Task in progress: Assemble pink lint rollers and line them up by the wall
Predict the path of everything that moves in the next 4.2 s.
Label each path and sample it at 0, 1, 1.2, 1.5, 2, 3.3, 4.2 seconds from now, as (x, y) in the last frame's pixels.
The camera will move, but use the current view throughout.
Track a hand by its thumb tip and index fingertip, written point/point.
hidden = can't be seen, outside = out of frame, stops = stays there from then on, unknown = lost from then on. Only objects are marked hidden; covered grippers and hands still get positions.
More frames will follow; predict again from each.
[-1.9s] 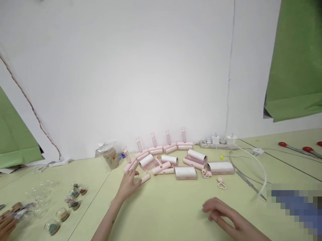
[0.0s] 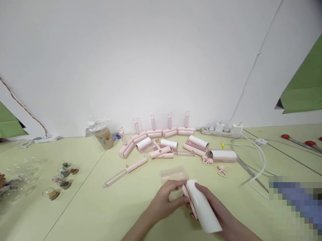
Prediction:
white lint roll: (204, 206) (204, 221) (204, 220) (185, 191) (187, 194) (167, 192) (179, 189)
pink roller frame: (160, 152) (160, 152) (160, 152) (160, 152) (160, 152) (155, 154) (188, 188)
round pink end cap: hidden hidden hidden (202, 181) (194, 196) (166, 214) (186, 215)
left hand: (187, 198)/(186, 181) (188, 203)/(192, 190) (191, 204)/(190, 187) (171, 179)/(177, 175) (179, 185)/(187, 187) (158, 171)/(169, 182) (174, 173)/(174, 168)
right hand: (192, 182)/(186, 193) (189, 195)/(185, 207) (190, 191)/(187, 207) (202, 180)/(199, 168) (203, 218)/(186, 206) (155, 153)/(154, 149) (185, 181)/(181, 168)

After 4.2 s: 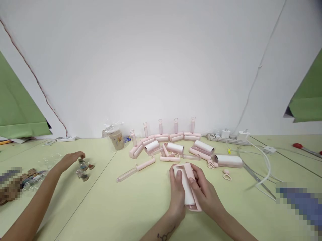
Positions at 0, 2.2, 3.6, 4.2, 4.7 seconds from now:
white lint roll: (184, 185) (194, 193) (180, 195) (188, 195) (190, 199)
translucent roller cover: (181, 173) (181, 173) hidden (187, 196) (190, 200)
pink roller frame: (193, 184) (204, 192) (176, 190) (187, 187) (182, 193)
translucent pink handle tube: (127, 175) (127, 175) (131, 169) (189, 180) (189, 178)
round pink end cap: (190, 205) (197, 175) hidden hidden hidden
left hand: (180, 168)/(180, 166) (195, 201)/(177, 166) (176, 193)/(175, 182) (179, 199)/(176, 181) (184, 207)/(175, 184)
right hand: (190, 176)/(187, 166) (201, 183)/(194, 171) (136, 176)/(137, 168) (193, 180)/(195, 182) (191, 181)/(189, 186)

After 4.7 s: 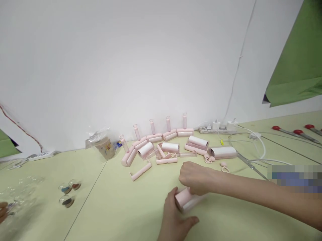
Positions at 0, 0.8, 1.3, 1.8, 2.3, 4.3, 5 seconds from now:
white lint roll: (194, 202) (198, 209) (195, 205) (196, 204) (195, 205) hidden (192, 166)
translucent roller cover: (195, 206) (197, 212) (196, 208) (196, 207) (195, 208) hidden (191, 171)
pink roller frame: (185, 197) (196, 198) (198, 195) (199, 195) (198, 197) hidden (191, 159)
translucent pink handle tube: (192, 182) (194, 182) (194, 185) (195, 184) hidden hidden (194, 148)
pink hanging loop cap: (224, 167) (214, 154) (203, 160) (193, 170) (193, 170) (197, 174) (196, 133)
left hand: (189, 214)/(176, 188) (202, 191)/(176, 150) (198, 182)/(201, 182) (197, 183)/(198, 187) (197, 182)/(196, 184) unknown
right hand: (193, 184)/(192, 190) (210, 162)/(210, 158) (201, 168)/(195, 160) (188, 172)/(188, 175) (187, 171)/(187, 174) (184, 170)/(177, 171) (188, 141)/(185, 138)

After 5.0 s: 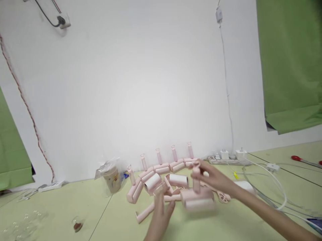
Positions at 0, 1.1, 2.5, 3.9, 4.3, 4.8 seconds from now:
white lint roll: (199, 204) (179, 176) (185, 172) stops
pink roller frame: (197, 194) (178, 168) (182, 168) stops
translucent pink handle tube: (196, 181) (180, 158) stops
pink hanging loop cap: (196, 165) (178, 150) stops
white lint roll: (179, 180) hidden (229, 229) outside outside (190, 234)
translucent roller cover: (179, 187) hidden (185, 220) (180, 217) stops
round pink end cap: hidden hidden (212, 201) (216, 219) (216, 222) (216, 226)
left hand: (170, 200)/(169, 190) (159, 217)/(160, 204) (177, 228)/(171, 207) (199, 238)/(202, 228) (186, 223)/(189, 218) (176, 216)/(180, 220)
right hand: (192, 173)/(190, 170) (178, 173)/(177, 169) (215, 208)/(207, 208) unknown

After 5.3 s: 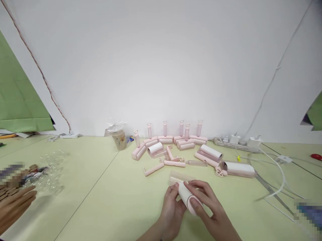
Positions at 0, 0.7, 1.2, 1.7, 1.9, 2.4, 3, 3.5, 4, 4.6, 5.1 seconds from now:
white lint roll: (187, 197) (198, 200) (206, 196) (196, 198) (195, 200) (200, 221) (184, 184) (203, 216) (209, 239) (197, 205) (198, 203)
round pink end cap: (194, 206) (200, 223) (214, 220) (201, 219) (200, 225) outside (202, 191) (218, 211) (233, 240) (210, 193) (206, 184)
pink roller frame: (154, 169) (154, 169) (159, 170) (181, 197) (183, 199) (187, 228) (183, 196) (210, 237) outside (211, 213) (208, 209)
left hand: (179, 182)/(182, 185) (171, 173)/(169, 165) (160, 164)/(161, 161) (181, 179)/(194, 187) (182, 182)/(198, 188) (191, 193)/(191, 181) (176, 177)/(167, 172) outside/(210, 223) outside (209, 235)/(205, 206) (202, 226)/(194, 192)
right hand: (192, 200)/(185, 185) (193, 213)/(195, 175) (202, 217)/(202, 174) (193, 218)/(192, 177) (194, 223)/(192, 179) outside/(185, 196) (194, 196)/(196, 183) (225, 234)/(213, 211) outside (225, 212)/(212, 187) (210, 198)/(201, 192)

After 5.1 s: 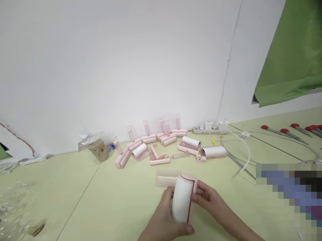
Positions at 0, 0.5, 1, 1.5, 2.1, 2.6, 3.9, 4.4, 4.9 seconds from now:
white lint roll: (182, 199) (172, 187) (176, 192) (179, 194) (182, 198) (181, 200) (182, 202) (184, 201) (185, 201)
translucent roller cover: (167, 179) (174, 194) (174, 198) (177, 200) (180, 204) (181, 208) (179, 208) (182, 206) (184, 207)
pink roller frame: (192, 202) (169, 178) (175, 183) (177, 186) (179, 191) (179, 191) (185, 194) stops
translucent pink handle tube: (180, 156) (180, 156) (175, 159) (181, 179) (179, 179) stops
left hand: (188, 221)/(178, 188) (171, 194)/(162, 175) (171, 197)/(167, 180) (174, 199)/(169, 180) (176, 202)/(170, 185) (175, 204)/(162, 174) (178, 176)/(183, 182) (174, 170)/(180, 180) (170, 172)/(180, 176)
right hand: (191, 191)/(185, 187) (167, 181)/(166, 178) (173, 155)/(172, 152) (184, 180)/(182, 180) (176, 190)/(178, 185) (184, 153)/(184, 152) (174, 171)/(175, 174) (176, 171)/(175, 174) (165, 175)/(161, 177)

